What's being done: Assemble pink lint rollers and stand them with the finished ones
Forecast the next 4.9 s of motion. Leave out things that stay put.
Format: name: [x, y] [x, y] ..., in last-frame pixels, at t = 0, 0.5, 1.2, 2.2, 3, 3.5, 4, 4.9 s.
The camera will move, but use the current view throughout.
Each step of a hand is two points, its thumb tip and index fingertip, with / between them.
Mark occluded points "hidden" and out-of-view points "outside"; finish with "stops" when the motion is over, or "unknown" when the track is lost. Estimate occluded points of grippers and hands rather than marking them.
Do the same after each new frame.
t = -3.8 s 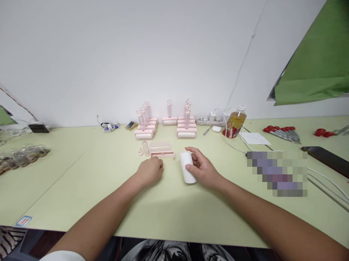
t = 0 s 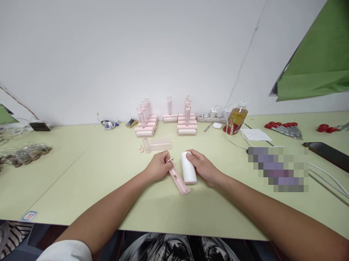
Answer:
white adhesive roll: [189, 167] [186, 174] [185, 175] [186, 182] [189, 169] [190, 172] [190, 172] [196, 151]
pink roller frame: [178, 180] [178, 183] [180, 183] [181, 190] [185, 177] [186, 180] [186, 180] [193, 159]
pink heart-shaped handle cap: [141, 149] [141, 149] [141, 149] [141, 149] [141, 149] [141, 149] [141, 149] [134, 133]
left hand: [170, 164]/[167, 163] [170, 164]/[167, 164] [168, 170]/[180, 167] [170, 176]/[176, 172] [177, 168]/[181, 160] [178, 168]/[180, 162] [178, 170]/[181, 161] [138, 134]/[136, 129]
right hand: [185, 153]/[184, 157] [180, 161]/[181, 161] [181, 173]/[177, 153] [185, 182]/[170, 171] [189, 173]/[175, 156] [189, 174]/[173, 156] [189, 174]/[176, 154] [196, 153]/[195, 143]

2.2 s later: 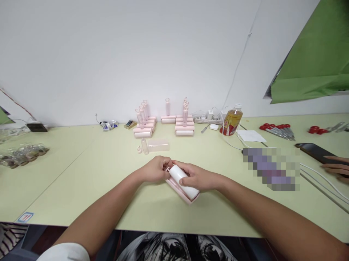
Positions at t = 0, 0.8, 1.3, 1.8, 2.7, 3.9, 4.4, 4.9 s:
white adhesive roll: [183, 181] [186, 169] [187, 172] [187, 172] [194, 152] [192, 152] [196, 153] [196, 153]
pink roller frame: [178, 189] [182, 177] [183, 179] [183, 179] [190, 159] [191, 159] [190, 158] [189, 156]
clear handle tube: [145, 146] [145, 146] [145, 146] [145, 146] [145, 146] [141, 143] [166, 156] [173, 159]
pink heart-shaped handle cap: [139, 150] [139, 150] [139, 150] [139, 150] [132, 134] hidden hidden hidden
left hand: [168, 176]/[174, 173] [174, 168]/[178, 160] [175, 168]/[178, 163] [175, 170]/[178, 161] [136, 135]/[135, 130] [144, 150]/[141, 152] [169, 153]/[170, 158] [178, 164]/[181, 163]
right hand: [182, 182]/[167, 171] [186, 173]/[172, 156] [186, 174]/[171, 156] [186, 174]/[174, 154] [193, 153]/[192, 144] [194, 152]/[193, 144] [181, 167]/[176, 149] [178, 171]/[171, 157]

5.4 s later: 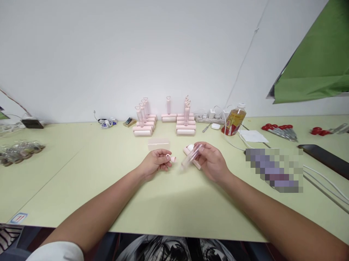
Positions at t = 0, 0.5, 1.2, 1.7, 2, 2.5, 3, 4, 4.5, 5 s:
white adhesive roll: [191, 148] [191, 148] [191, 148] [191, 148] [191, 148] [191, 148] [191, 148] [198, 145] [197, 146] [195, 148]
clear handle tube: [191, 157] [181, 166] [182, 173] [181, 174] [181, 178] [181, 162] [179, 160] [177, 154] [179, 156] [177, 159]
pink heart-shaped handle cap: [171, 159] [174, 164] [176, 172] [176, 174] [176, 177] [169, 162] [166, 162] hidden hidden hidden
left hand: [174, 158]/[171, 155] [176, 162]/[174, 159] [179, 173]/[168, 178] [179, 176]/[168, 181] [179, 179]/[168, 184] [171, 160]/[164, 169] [175, 166]/[172, 161] [169, 156]/[170, 159] [170, 155]/[172, 162] [170, 155]/[171, 165]
right hand: [196, 147]/[194, 147] [180, 172]/[181, 173] [182, 178]/[186, 180] [181, 180]/[186, 182] [181, 183]/[187, 185] [185, 165]/[182, 155] [185, 162]/[185, 157] [197, 147]/[194, 138] [196, 148]/[194, 139] [193, 153]/[192, 139]

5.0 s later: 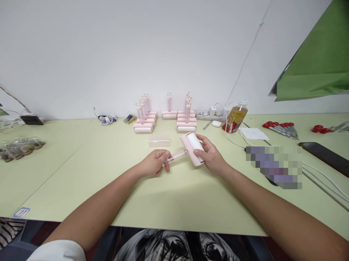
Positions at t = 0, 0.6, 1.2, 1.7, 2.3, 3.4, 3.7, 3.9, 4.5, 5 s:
white adhesive roll: [195, 144] [193, 147] [186, 128] [193, 135] [173, 152] [177, 149] [179, 145] [183, 144] hidden hidden
pink roller frame: [190, 151] [187, 154] [183, 136] [191, 142] [177, 159] [181, 156] [182, 151] [183, 149] [173, 128] [168, 117]
clear handle tube: [177, 156] [176, 159] [177, 147] [189, 161] [190, 177] [190, 175] [191, 168] [192, 166] [171, 110] [167, 101]
pink heart-shaped handle cap: hidden hidden [168, 166] [187, 179] [202, 192] [200, 192] [200, 186] [199, 181] hidden hidden
translucent pink roller cover: [160, 141] [160, 141] [160, 141] [160, 141] [167, 138] [177, 148] [179, 144] [182, 143] [172, 132] [168, 120]
left hand: [171, 151]/[172, 162] [172, 155]/[168, 165] [173, 147]/[177, 155] [160, 144]/[159, 137] [159, 138]/[159, 138] [169, 150]/[171, 147] [170, 152]/[171, 143] [183, 169]/[189, 159] [170, 118]/[168, 119] [166, 103]/[166, 103]
right hand: [193, 150]/[193, 136] [189, 153]/[191, 139] [211, 140]/[190, 139] [186, 150]/[187, 157] [178, 167]/[189, 171] [179, 164]/[189, 170] [181, 156]/[186, 165] [185, 151]/[184, 163] [181, 154]/[179, 162] [177, 162]/[177, 167]

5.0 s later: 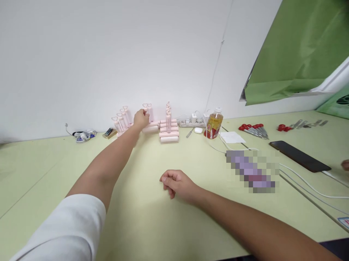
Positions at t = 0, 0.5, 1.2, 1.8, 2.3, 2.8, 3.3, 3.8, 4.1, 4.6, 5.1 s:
pink roller frame with heart handle: [120, 133] [120, 133] [122, 140] [159, 159] [140, 156] [144, 158] [164, 168] [161, 185] [161, 179] [152, 182] [154, 182]
translucent pink roller cover: [119, 149] [119, 149] [123, 148] [175, 172] [173, 161] [178, 157] stops
white adhesive roll: hidden hidden [124, 146] [170, 164] [152, 156] [155, 158] [172, 159] [165, 173] [162, 167] [155, 170] [158, 172]
left hand: [147, 114]/[147, 114] [148, 117]/[145, 114] [120, 127]/[118, 126] [139, 148]/[142, 152] [146, 155]/[147, 155] [149, 156]/[150, 159] [154, 161]/[154, 158] [155, 168]/[150, 167] [151, 164]/[147, 166] [149, 158]/[143, 165] [153, 160]/[145, 166]
right hand: [161, 179]/[162, 185] [161, 183]/[162, 186] [160, 183]/[162, 184] [165, 172]/[164, 161] [172, 161]/[172, 153] [181, 155]/[180, 144] [176, 163]/[168, 154] [170, 171]/[163, 168] [173, 164]/[165, 165] [170, 174]/[164, 174] [171, 176]/[165, 171]

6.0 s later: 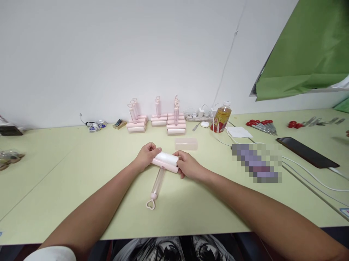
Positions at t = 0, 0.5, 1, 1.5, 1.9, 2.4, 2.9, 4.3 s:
pink roller frame with heart handle: [164, 167] [164, 167] [162, 162] [156, 166] [143, 181] stops
white adhesive roll: [166, 159] [168, 158] [165, 152] [177, 147] [173, 149] [177, 152] [176, 152] [170, 149]
left hand: [163, 148]/[155, 152] [163, 151]/[161, 153] [159, 145]/[158, 148] [157, 144]/[157, 150] [154, 147]/[155, 142] [162, 158]/[168, 149] [162, 161]/[167, 150] [163, 152]/[162, 153]
right hand: [177, 165]/[172, 159] [177, 160]/[173, 157] [174, 160]/[172, 151] [185, 146]/[183, 146] [184, 148]/[181, 147] [186, 144]/[183, 148] [185, 146]/[183, 149] [182, 151]/[175, 145]

